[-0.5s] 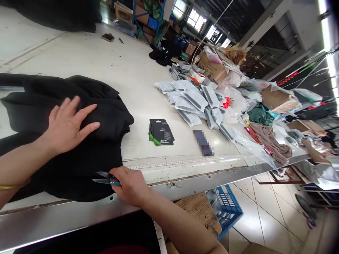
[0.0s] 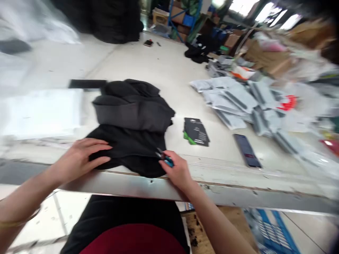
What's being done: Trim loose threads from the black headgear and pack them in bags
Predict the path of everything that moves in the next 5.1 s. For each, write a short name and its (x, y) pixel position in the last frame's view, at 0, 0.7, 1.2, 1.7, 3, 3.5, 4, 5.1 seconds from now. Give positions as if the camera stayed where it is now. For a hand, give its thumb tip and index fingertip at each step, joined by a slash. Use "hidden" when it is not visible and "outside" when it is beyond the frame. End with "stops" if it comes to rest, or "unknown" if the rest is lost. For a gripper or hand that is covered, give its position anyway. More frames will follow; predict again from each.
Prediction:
teal-handled thread snips: (165, 158) (173, 143) (172, 146) (170, 145) (179, 143) (176, 158) hidden (131, 116)
black fabric headgear: (130, 148) (132, 150) (132, 150) (131, 150) (130, 151) (132, 149) (132, 129) (119, 141)
right hand: (162, 160)/(162, 153) (166, 145)/(169, 141) (164, 146)/(168, 143) (164, 146)/(167, 143) (172, 143)/(171, 144) (165, 160)/(170, 157) unknown

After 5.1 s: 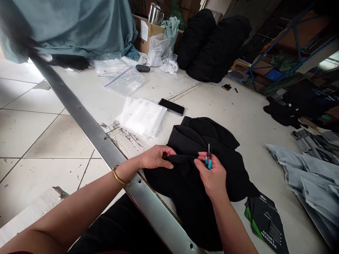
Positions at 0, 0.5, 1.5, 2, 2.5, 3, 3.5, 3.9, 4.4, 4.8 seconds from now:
teal-handled thread snips: (209, 159) (237, 166) (229, 157) (225, 155) (222, 153) (216, 157) (203, 150) stops
left hand: (175, 168)/(176, 160) (193, 148)/(183, 146) (195, 147)/(189, 151) (190, 137)/(180, 141) (191, 142)/(184, 141) (188, 133)/(198, 136) (191, 136)/(199, 140) stops
right hand: (196, 159)/(200, 154) (219, 162)/(223, 160) (217, 155)/(216, 154) unknown

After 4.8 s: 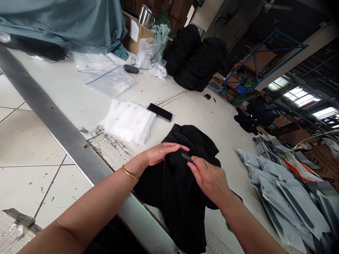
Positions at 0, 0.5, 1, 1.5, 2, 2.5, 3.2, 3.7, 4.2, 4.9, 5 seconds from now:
teal-handled thread snips: (190, 159) (190, 160) (194, 161) (190, 160) (196, 163) (188, 158) (190, 164) (191, 167) (211, 159) (199, 163) (199, 162)
left hand: (182, 146)/(189, 150) (182, 147)/(190, 151) (182, 145)/(189, 151) (182, 145)/(189, 152) (183, 147)/(189, 151) (182, 147)/(189, 151) (181, 145)/(187, 151) (179, 139)/(185, 149) (179, 153)/(175, 154) (179, 145)/(183, 145) (179, 145)/(183, 145)
right hand: (191, 165)/(191, 161) (191, 166)/(193, 161) (193, 164)/(195, 160) (191, 165)/(191, 162) (195, 165)/(197, 160) (189, 164)/(191, 160) (190, 168)/(190, 162) (182, 166)/(185, 156) (203, 161)/(205, 155) (195, 166)/(195, 160) (195, 164)/(195, 158)

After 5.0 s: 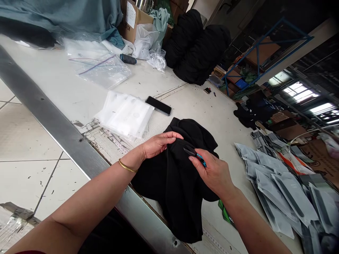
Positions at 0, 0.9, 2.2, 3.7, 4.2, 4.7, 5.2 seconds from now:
teal-handled thread snips: (198, 156) (187, 150) (188, 165) (259, 211) (234, 224) (215, 202) (212, 201)
black fabric headgear: (184, 182) (183, 183) (182, 186) (204, 173) stops
black fabric headgear: hidden hidden hidden (176, 203) (176, 203) (179, 202) (178, 195)
left hand: (178, 139)/(182, 139) (178, 141)/(185, 142) (179, 145)/(187, 145) (168, 133)/(171, 131) (173, 178)/(174, 165) (146, 178)/(149, 170) (146, 166)/(145, 163)
right hand: (193, 158)/(194, 152) (188, 155)/(189, 150) (186, 167)/(186, 161) (245, 198)/(243, 200) (217, 213)/(220, 206) (208, 200)/(206, 195) (204, 198)/(204, 195)

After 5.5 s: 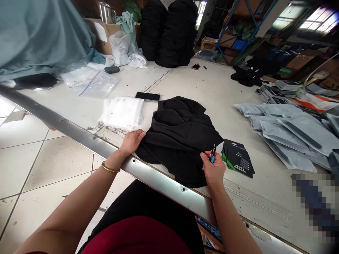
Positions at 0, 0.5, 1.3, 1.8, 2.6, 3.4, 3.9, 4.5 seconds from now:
teal-handled thread snips: (213, 155) (211, 155) (228, 171) (215, 185) (226, 171) (211, 177) (218, 169) (215, 171)
left hand: (146, 132)/(142, 139) (144, 132)/(143, 139) (140, 129)/(142, 131) (137, 147)/(143, 136) (145, 132)/(144, 131) (141, 150)/(144, 149) (141, 136)/(142, 137) (140, 137)/(142, 138)
right hand: (202, 153)/(205, 153) (201, 153)/(204, 153) (219, 167)/(218, 169) (206, 185)/(207, 175) (215, 168)/(216, 163) (205, 172)/(205, 167) (210, 167)/(212, 165) (207, 168)/(209, 165)

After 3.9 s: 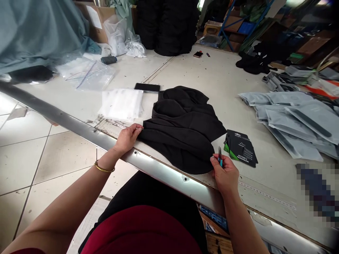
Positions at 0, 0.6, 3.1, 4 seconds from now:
teal-handled thread snips: (220, 159) (218, 162) (258, 182) (258, 182)
stack of black headgear: hidden hidden (179, 122) (173, 142)

